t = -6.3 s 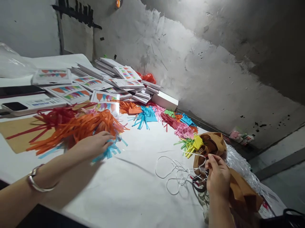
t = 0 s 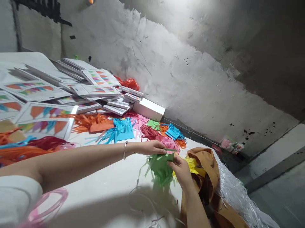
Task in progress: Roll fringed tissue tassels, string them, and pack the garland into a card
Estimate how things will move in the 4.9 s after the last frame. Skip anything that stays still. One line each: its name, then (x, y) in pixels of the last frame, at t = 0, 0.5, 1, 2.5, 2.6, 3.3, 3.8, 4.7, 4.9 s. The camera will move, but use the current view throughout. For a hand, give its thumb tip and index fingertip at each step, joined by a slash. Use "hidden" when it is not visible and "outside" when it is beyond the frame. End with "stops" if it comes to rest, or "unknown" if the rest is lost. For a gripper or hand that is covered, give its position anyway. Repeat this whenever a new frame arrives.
folded green fringed tissue stack: (161, 167) (155, 176) (135, 191) (130, 201) (130, 201) (127, 208) (127, 205) (162, 126) (166, 148)
left hand: (167, 151)/(160, 153) (158, 162)/(153, 166) (141, 174)/(143, 177) (129, 182)/(126, 192) (127, 182)/(125, 191) (119, 193)/(133, 190) (123, 199)/(131, 203) (172, 113)/(167, 114) (188, 150)/(187, 137)
right hand: (169, 160)/(167, 156) (166, 159)/(166, 155) (142, 174)/(141, 176) (129, 187)/(133, 194) (130, 187)/(133, 193) (130, 188)/(126, 192) (130, 196)/(127, 199) unknown

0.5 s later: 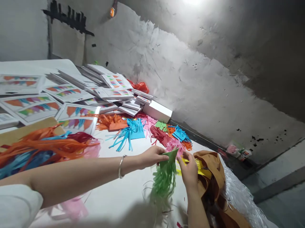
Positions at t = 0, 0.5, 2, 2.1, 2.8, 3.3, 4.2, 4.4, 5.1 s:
folded green fringed tissue stack: (166, 172) (149, 183) (143, 192) (143, 193) (140, 198) (140, 195) (171, 127) (173, 148) (174, 144)
left hand: (171, 159)/(166, 163) (158, 167)/(158, 171) (146, 174)/(143, 183) (145, 174)/(142, 181) (138, 182)/(150, 181) (144, 186)/(150, 190) (183, 117)/(177, 117) (197, 151)/(195, 139) (187, 176)/(177, 173)
right hand: (177, 157)/(177, 154) (158, 168)/(156, 170) (147, 178)/(149, 184) (148, 178)/(150, 184) (148, 179)/(144, 182) (150, 184)/(146, 188) unknown

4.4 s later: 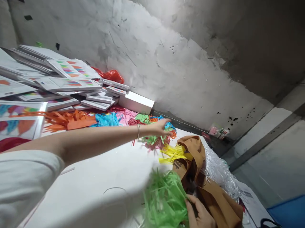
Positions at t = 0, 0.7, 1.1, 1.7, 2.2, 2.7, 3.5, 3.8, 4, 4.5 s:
green fringed tissue sheet: hidden (129, 211) outside outside hidden outside outside outside outside outside
left hand: (172, 138)/(172, 126) (140, 169)/(139, 166) outside/(90, 210) outside unknown

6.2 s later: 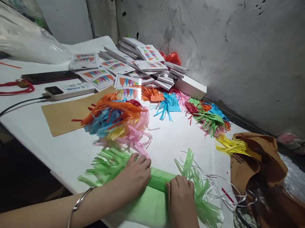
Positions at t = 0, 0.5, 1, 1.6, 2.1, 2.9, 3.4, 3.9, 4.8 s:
green fringed tissue sheet: (159, 181) (156, 181) (156, 185) (160, 183) (157, 185) (159, 184) (162, 182) (161, 183) (265, 190)
left hand: (149, 174)/(145, 179) (151, 173)/(147, 174) (152, 180)/(145, 187) (149, 174)/(148, 179) (151, 182)/(150, 185) (151, 179)/(150, 183) (153, 183)/(149, 187) unknown
right hand: (171, 182)/(168, 191) (165, 190)/(159, 188) (166, 193)/(160, 196) (174, 185)/(170, 186) (161, 188)/(157, 192) (176, 190)/(167, 192) (172, 183)/(167, 187) (166, 186)/(163, 192) (304, 220)/(299, 218)

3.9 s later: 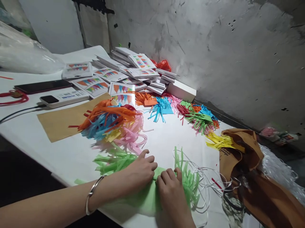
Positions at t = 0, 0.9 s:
green fringed tissue sheet: (156, 178) (239, 170)
right hand: (161, 180)/(158, 185) (264, 187)/(262, 187)

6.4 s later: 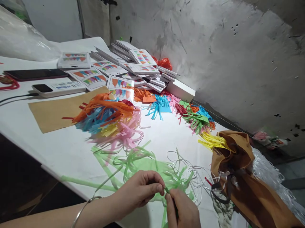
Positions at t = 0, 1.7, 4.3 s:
green fringed tissue sheet: (167, 191) (156, 198) (121, 117)
green fringed tissue sheet: (152, 172) (152, 172) (154, 181)
left hand: (168, 187)/(163, 193) (146, 178)/(145, 188) (145, 171)/(139, 177)
right hand: (170, 197)/(165, 201) (161, 206)/(160, 194) (167, 178)/(165, 186)

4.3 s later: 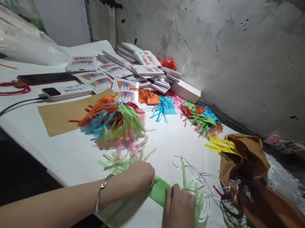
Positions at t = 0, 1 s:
left hand: (150, 177)/(144, 183) (146, 190)/(147, 196)
right hand: (173, 187)/(171, 194) (175, 197)/(183, 185)

